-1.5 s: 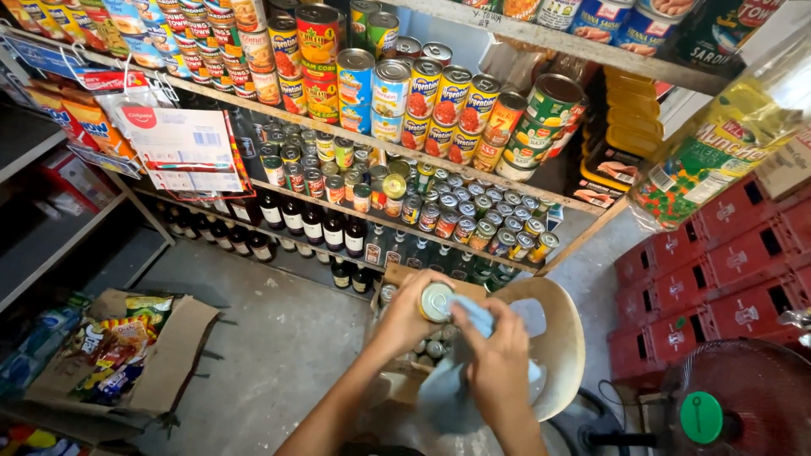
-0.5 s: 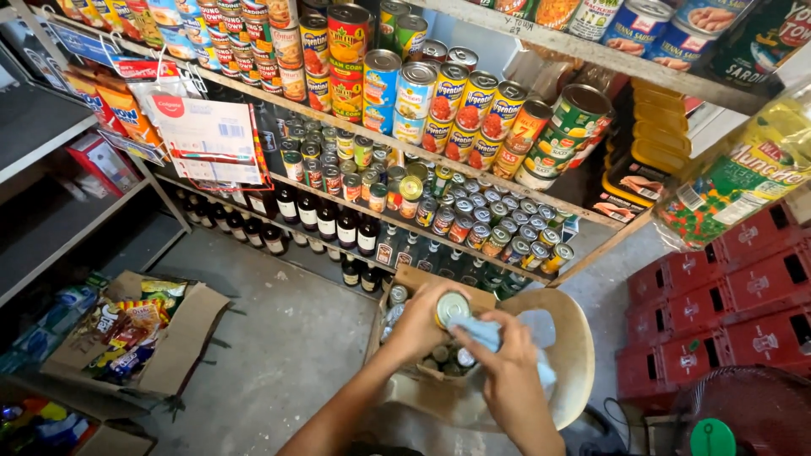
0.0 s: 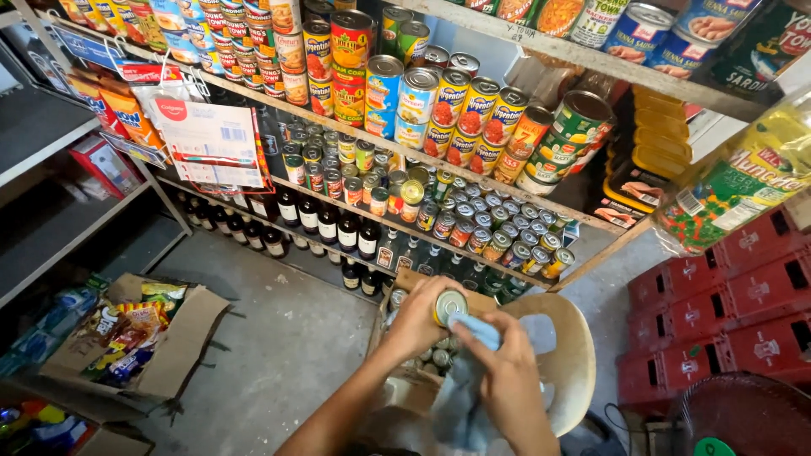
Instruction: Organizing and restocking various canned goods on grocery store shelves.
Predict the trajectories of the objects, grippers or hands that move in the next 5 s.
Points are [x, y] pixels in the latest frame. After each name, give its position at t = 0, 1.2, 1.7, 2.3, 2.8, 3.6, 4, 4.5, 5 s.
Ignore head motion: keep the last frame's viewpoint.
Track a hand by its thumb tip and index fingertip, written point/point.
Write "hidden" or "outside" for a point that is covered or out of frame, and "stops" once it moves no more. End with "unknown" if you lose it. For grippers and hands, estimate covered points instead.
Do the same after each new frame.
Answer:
small yellow 555 can: [449, 308] [444, 308] [441, 302] [449, 307] [443, 298] [455, 294] [458, 294] [445, 276] [434, 274]
light blue cloth: [464, 386] [453, 371] [459, 371] [498, 330] [473, 335] [486, 320] [479, 311] [452, 314] [454, 330]
left hand: [457, 329]/[461, 295] [450, 326]/[458, 294] [448, 322]/[456, 289] [448, 319]/[464, 293] [452, 320]/[460, 286] [464, 317]/[471, 285] [465, 305]/[471, 282] [455, 288]/[455, 266] [451, 288]/[430, 262]
right hand: [494, 365]/[456, 326] [479, 358]/[446, 326] [490, 355]/[457, 313] [485, 337]/[452, 303] [478, 352]/[449, 311] [482, 334]/[456, 304] [480, 329]/[459, 295] [468, 320]/[445, 291] [457, 307]/[460, 289]

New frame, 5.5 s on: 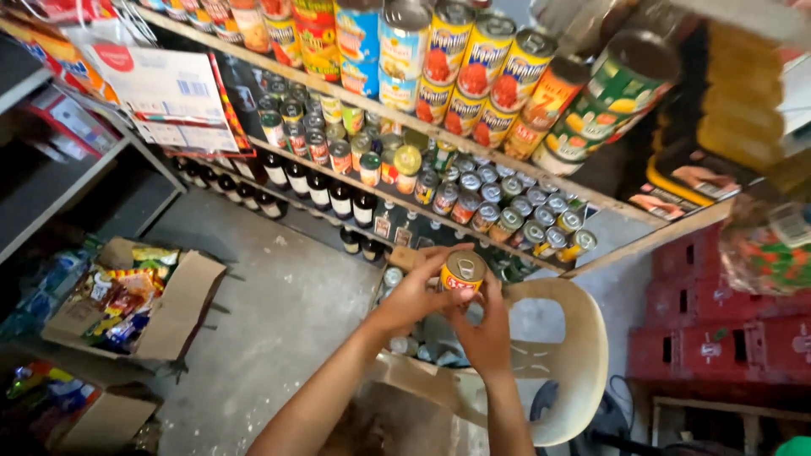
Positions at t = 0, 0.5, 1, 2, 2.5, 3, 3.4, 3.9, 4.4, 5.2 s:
small yellow 555 can: [463, 275] [444, 235] [414, 185] [425, 152] [425, 151] [426, 157] [423, 147] [394, 101] [297, 31] outside
left hand: [468, 295]/[468, 247] [433, 266]/[449, 196] [392, 211]/[425, 135] [420, 185]/[426, 100] [422, 190]/[433, 100] [422, 182]/[436, 106] [418, 176]/[425, 96] [378, 113]/[386, 49] [289, 52]/outside outside
right hand: [446, 305]/[468, 266] [413, 261]/[451, 216] [372, 201]/[416, 153] [400, 190]/[446, 127] [399, 191]/[425, 127] [402, 193]/[422, 133] [402, 183]/[426, 118] [379, 144]/[396, 95] [286, 63]/[301, 25] outside

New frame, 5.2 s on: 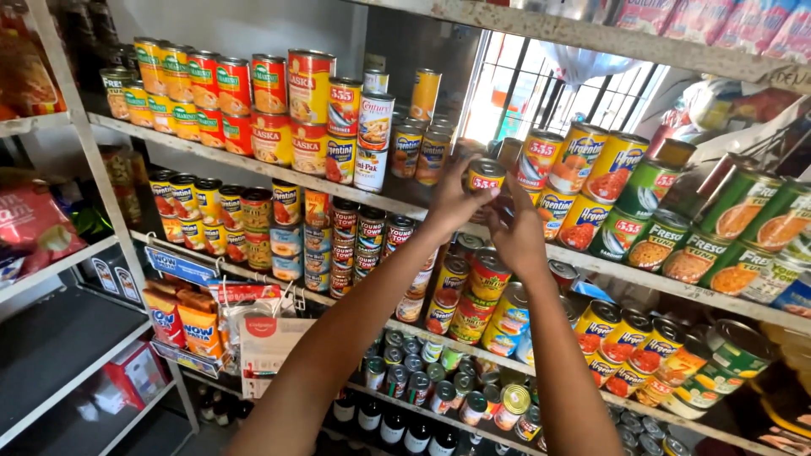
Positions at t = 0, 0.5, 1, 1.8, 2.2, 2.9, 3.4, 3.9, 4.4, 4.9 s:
small yellow 555 can: [484, 180] [538, 208] [554, 218] [505, 192] [497, 193] [501, 198] stops
red and yellow 555 sardine can: [539, 158] [539, 158] [530, 163] [470, 144] [465, 147] [465, 145] [427, 134] [417, 131] [411, 128] [411, 128]
red and yellow 555 sardine can: [526, 196] [521, 202] [517, 208] [459, 195] [454, 196] [453, 191] [419, 182] [405, 180] stops
left hand: [498, 192]/[480, 157] [526, 187]/[512, 167] [538, 197]/[509, 155] [480, 175]/[458, 145] [474, 181]/[452, 151] [455, 185]/[440, 150] [412, 172]/[401, 137] [395, 173]/[382, 144] [425, 174]/[424, 166] [494, 207]/[487, 174]
right hand: [491, 214]/[509, 173] [515, 221]/[540, 210] [531, 231]/[557, 208] [485, 203]/[520, 186] [476, 206]/[522, 180] [447, 198]/[478, 157] [416, 181]/[437, 158] [399, 180]/[428, 156] [447, 183]/[471, 151] [494, 217]/[537, 179]

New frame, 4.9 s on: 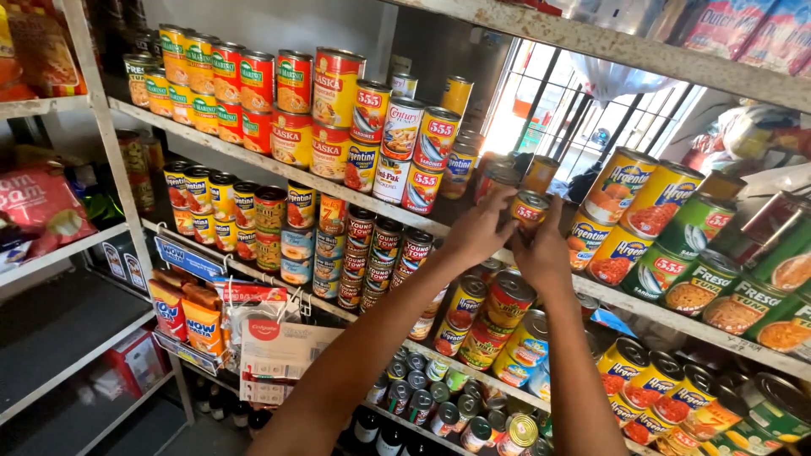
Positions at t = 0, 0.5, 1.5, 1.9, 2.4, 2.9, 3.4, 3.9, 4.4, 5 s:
small yellow 555 can: [527, 214] [488, 198] [446, 193] [446, 193] [449, 188] [557, 214] [614, 256] [608, 253] [553, 230] [503, 214]
yellow Argentina meat loaf can: [618, 185] [618, 185] [618, 185] [618, 185] [618, 185] [618, 185] [617, 179] [606, 179] [550, 157] [499, 149]
yellow Argentina meat loaf can: [585, 241] [585, 241] [585, 241] [585, 241] [585, 241] [587, 235] [588, 230] [577, 227] [523, 207] [476, 197]
left hand: [515, 224]/[510, 188] [484, 211]/[475, 173] [500, 203]/[502, 183] [521, 213]/[529, 192] [437, 210]/[446, 170] [536, 203]/[534, 184] [613, 226]/[581, 172] [597, 219]/[568, 181] [541, 199]/[521, 158] [491, 190]/[478, 151]
right hand: [514, 235]/[564, 198] [479, 218]/[514, 190] [508, 205]/[527, 179] [555, 223]/[563, 206] [442, 208]/[462, 187] [526, 216]/[561, 199] [584, 264]/[623, 251] [577, 258]/[612, 240] [527, 240]/[552, 207] [484, 230]/[508, 178]

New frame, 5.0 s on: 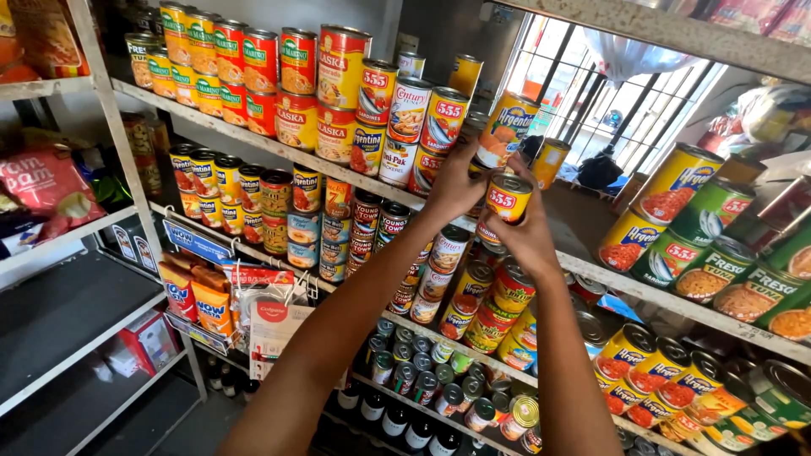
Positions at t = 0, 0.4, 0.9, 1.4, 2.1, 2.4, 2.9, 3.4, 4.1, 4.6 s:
small yellow 555 can: [507, 199] [502, 200] [497, 202] [495, 206] [485, 197] stops
yellow Argentina meat loaf can: [504, 130] [502, 128] [494, 126] [496, 128] [491, 127] [498, 127] [500, 129] [496, 128] [489, 121] [490, 125]
yellow Argentina meat loaf can: [480, 181] [477, 180] [472, 177] [473, 179] hidden hidden hidden [466, 183] stops
left hand: [496, 173]/[483, 133] [498, 165]/[477, 126] [494, 165]/[469, 132] [497, 166]/[480, 136] [467, 170]/[463, 126] [467, 171]/[469, 127] [467, 172]/[471, 131] [459, 176]/[466, 139] [461, 174]/[459, 143] [499, 132]/[498, 87]
right hand: [487, 215]/[514, 161] [481, 218]/[510, 160] [478, 221]/[506, 161] [476, 221]/[506, 175] [464, 212]/[497, 162] [465, 212]/[501, 161] [467, 214]/[510, 154] [469, 216]/[507, 153] [467, 220]/[495, 156] [465, 219]/[498, 158]

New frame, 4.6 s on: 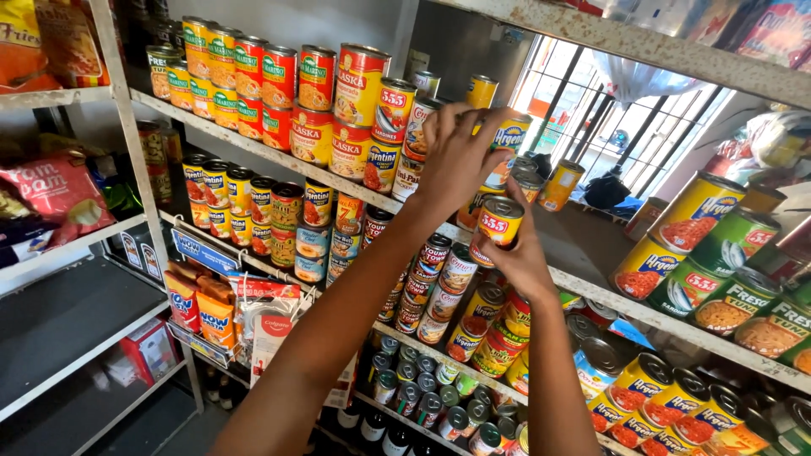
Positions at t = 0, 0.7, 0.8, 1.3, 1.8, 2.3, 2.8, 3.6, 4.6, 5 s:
small yellow 555 can: [498, 220] [496, 223] [496, 224] [498, 221] [493, 222] [527, 224] [654, 277] [697, 319] [572, 271] [569, 276]
yellow Argentina corned beef can: [696, 213] [696, 213] [696, 213] [696, 213] [696, 213] [696, 213] [696, 213] [700, 212] [570, 176] [569, 175]
yellow Argentina corned beef can: [645, 269] [645, 269] [645, 269] [645, 269] [645, 269] [645, 269] [645, 269] [679, 275] [543, 232] [540, 227]
left hand: [512, 154]/[512, 111] [512, 160]/[510, 114] [514, 161]/[513, 113] [490, 180]/[491, 131] [485, 174]/[504, 119] [505, 194]/[532, 168] [611, 242]/[607, 207] [695, 254]/[675, 224] [566, 212]/[551, 188] [567, 209]/[533, 176]
right hand: [477, 239]/[510, 180] [473, 239]/[510, 185] [475, 241]/[511, 188] [477, 235]/[514, 179] [471, 238]/[511, 181] [502, 239]/[536, 188] [617, 267]/[645, 258] [670, 319]/[685, 288] [549, 273]/[559, 240] [546, 279]/[555, 243]

